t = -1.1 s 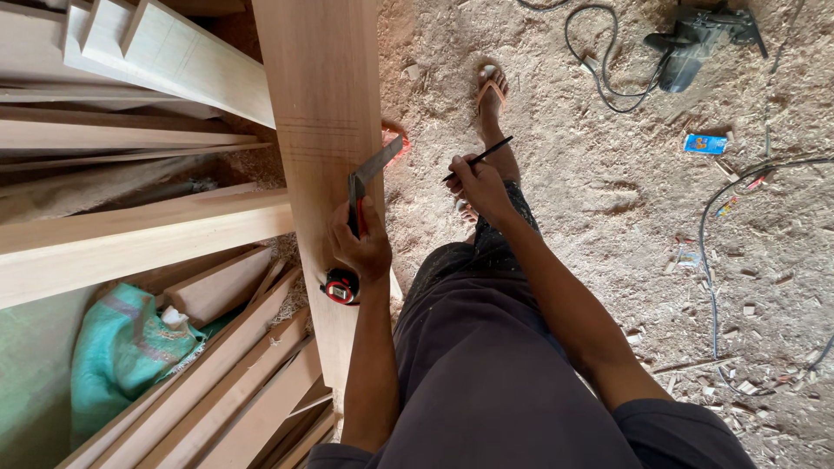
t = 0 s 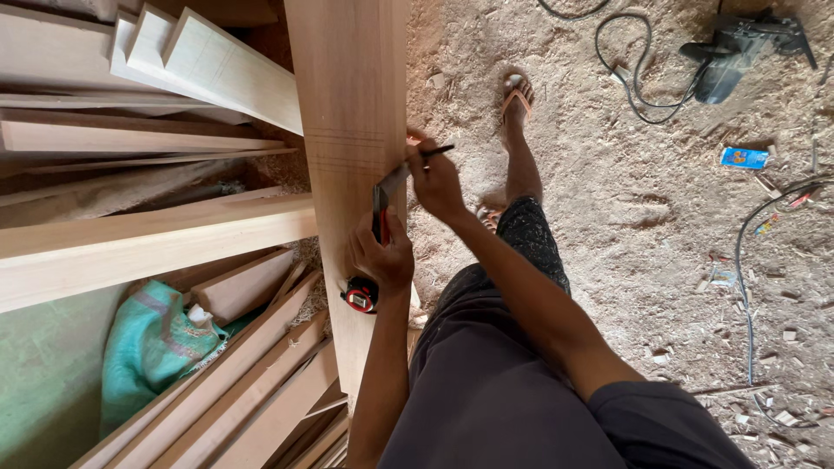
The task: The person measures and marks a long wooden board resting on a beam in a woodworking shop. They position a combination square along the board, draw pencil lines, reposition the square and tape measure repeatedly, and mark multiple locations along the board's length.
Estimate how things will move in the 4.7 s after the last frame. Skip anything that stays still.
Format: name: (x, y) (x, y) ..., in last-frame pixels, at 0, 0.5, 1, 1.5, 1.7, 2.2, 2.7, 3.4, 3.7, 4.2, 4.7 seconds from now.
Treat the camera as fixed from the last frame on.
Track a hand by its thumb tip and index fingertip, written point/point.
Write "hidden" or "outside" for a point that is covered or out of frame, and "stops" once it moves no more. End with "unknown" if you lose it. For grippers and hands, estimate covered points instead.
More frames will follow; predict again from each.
black pencil: (431, 152) (473, 143) (476, 151) (471, 154) (469, 152) (439, 142) (416, 144) hidden hidden hidden hidden
metal square with black and red handle: (384, 189) (381, 185) (380, 184) (380, 185) (380, 184) (377, 185) (371, 191) (371, 162) (377, 176) (368, 179) (359, 185)
left hand: (390, 206)/(373, 211) (385, 198)/(367, 200) (385, 200)/(368, 201) (385, 199)/(367, 202) (385, 198)/(368, 200) (384, 200)/(369, 201) (374, 193)/(363, 193) (373, 175)/(349, 159) (368, 182)/(351, 169) (360, 185)/(341, 174) (363, 190)/(345, 180)
right hand: (406, 139)/(402, 142) (447, 121)/(431, 139) (452, 137)/(438, 154) (447, 139)/(434, 157) (441, 138)/(430, 154) (413, 127)/(400, 132) (388, 130)/(380, 145) (428, 242)/(440, 252) (468, 259)/(484, 265) (478, 267)/(498, 271) (530, 193)/(538, 207)

